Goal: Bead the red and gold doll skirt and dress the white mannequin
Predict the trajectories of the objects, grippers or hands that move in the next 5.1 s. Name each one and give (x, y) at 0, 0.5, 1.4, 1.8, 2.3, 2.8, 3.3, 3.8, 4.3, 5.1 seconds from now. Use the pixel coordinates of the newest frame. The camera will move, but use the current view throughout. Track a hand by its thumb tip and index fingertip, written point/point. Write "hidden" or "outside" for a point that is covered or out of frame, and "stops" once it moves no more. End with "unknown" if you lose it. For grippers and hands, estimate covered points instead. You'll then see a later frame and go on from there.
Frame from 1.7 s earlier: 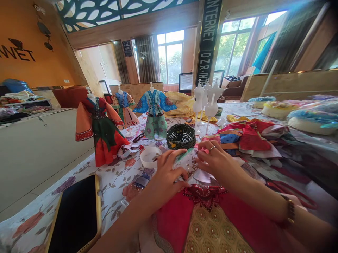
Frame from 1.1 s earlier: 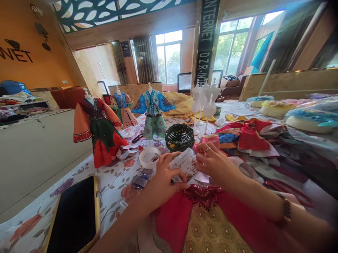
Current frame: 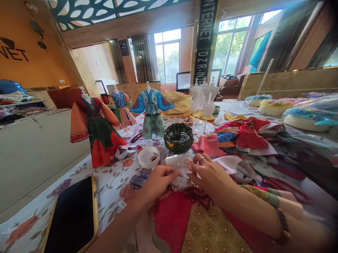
left hand: (184, 171)/(184, 178) (186, 170)/(185, 176) (187, 170)/(187, 177) (188, 176)/(185, 178) (187, 173)/(184, 174) (184, 175)/(185, 177) (181, 174)/(184, 177) (181, 177)/(182, 174) (179, 171)/(179, 164) (184, 168)/(187, 170)
right hand: (190, 171)/(192, 175) (183, 171)/(180, 173) (186, 172)/(183, 175) (191, 172)/(184, 173) (195, 173)/(183, 173) (198, 174)/(185, 174) (190, 167)/(185, 173) (187, 167)/(184, 173) (186, 166)/(184, 172) (185, 164)/(181, 169)

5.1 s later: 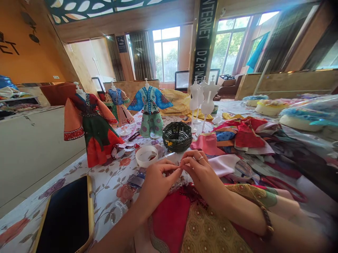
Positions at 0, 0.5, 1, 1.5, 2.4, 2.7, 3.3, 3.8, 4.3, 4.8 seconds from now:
left hand: (183, 167)/(186, 170) (182, 167)/(185, 171) (182, 167)/(185, 171) (179, 162)/(184, 164) (171, 167)/(176, 168) (172, 165)/(176, 166) (174, 167)/(179, 165) (172, 169)/(178, 164) (172, 169)/(177, 165) (175, 173)/(181, 165)
right hand: (184, 163)/(180, 168) (183, 162)/(179, 168) (182, 163)/(178, 168) (181, 162)/(175, 164) (178, 173)/(178, 174) (181, 170)/(176, 175) (187, 150)/(182, 153) (186, 150)/(183, 153) (184, 153)/(182, 153) (180, 164)/(184, 154)

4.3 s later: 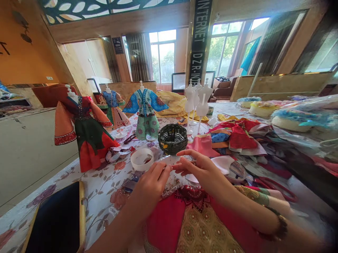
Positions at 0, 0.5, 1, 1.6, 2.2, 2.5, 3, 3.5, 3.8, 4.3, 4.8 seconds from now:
left hand: (166, 174)/(172, 169) (169, 178)/(176, 168) (171, 179)/(177, 170) (170, 177)/(176, 167) (169, 166)/(171, 167) (168, 164)/(171, 166) (167, 162)/(167, 165) (167, 164)/(169, 168) (167, 161)/(162, 161) (164, 163)/(163, 166) (165, 162)/(164, 165)
right hand: (179, 157)/(176, 157) (174, 168)/(179, 157) (175, 170)/(180, 158) (175, 166)/(184, 157) (176, 161)/(179, 157) (176, 157)/(178, 156) (175, 159)/(177, 160) (175, 161)/(175, 161) (176, 159)/(174, 162) (178, 157)/(175, 160) (174, 160)/(174, 162)

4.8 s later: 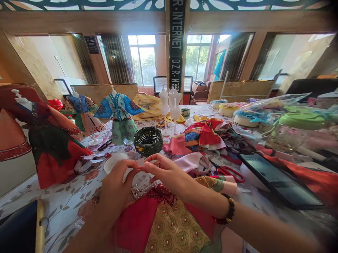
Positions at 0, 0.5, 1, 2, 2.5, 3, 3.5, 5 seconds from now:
left hand: (137, 166)/(137, 169) (139, 168)/(135, 170) (142, 170)/(135, 172) (146, 172)/(136, 170) (138, 164)/(132, 167) (140, 166)/(134, 169) (142, 167)/(136, 168) outside
right hand: (142, 163)/(144, 165) (146, 167)/(149, 163) (148, 179)/(147, 168) (148, 172)/(147, 170) (150, 161)/(149, 163) (149, 163)/(149, 166) (152, 162)/(152, 167) outside

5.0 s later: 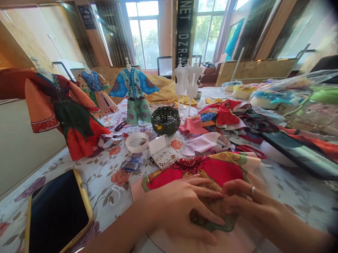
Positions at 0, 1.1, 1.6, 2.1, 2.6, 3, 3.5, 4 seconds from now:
left hand: (212, 243)/(228, 229) (211, 240)/(228, 230) (212, 236)/(225, 230) (211, 238)/(224, 227) (210, 240)/(223, 227) (211, 241)/(224, 228) (208, 241)/(224, 227) outside/(233, 232)
right hand: (230, 211)/(225, 218) (234, 210)/(216, 204) (217, 200)/(211, 202) (211, 196)/(210, 200) (218, 198)/(224, 211) (218, 202)/(220, 204) (221, 206)/(220, 204) (221, 212)/(218, 220)

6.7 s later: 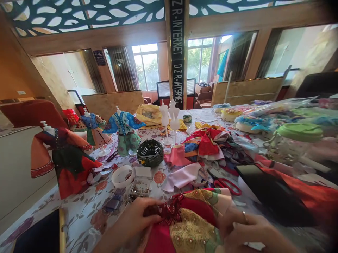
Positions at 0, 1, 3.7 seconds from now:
red and gold doll skirt: (187, 221) (200, 209) (177, 240)
left hand: (162, 220)/(165, 211) (175, 201)/(167, 191) outside

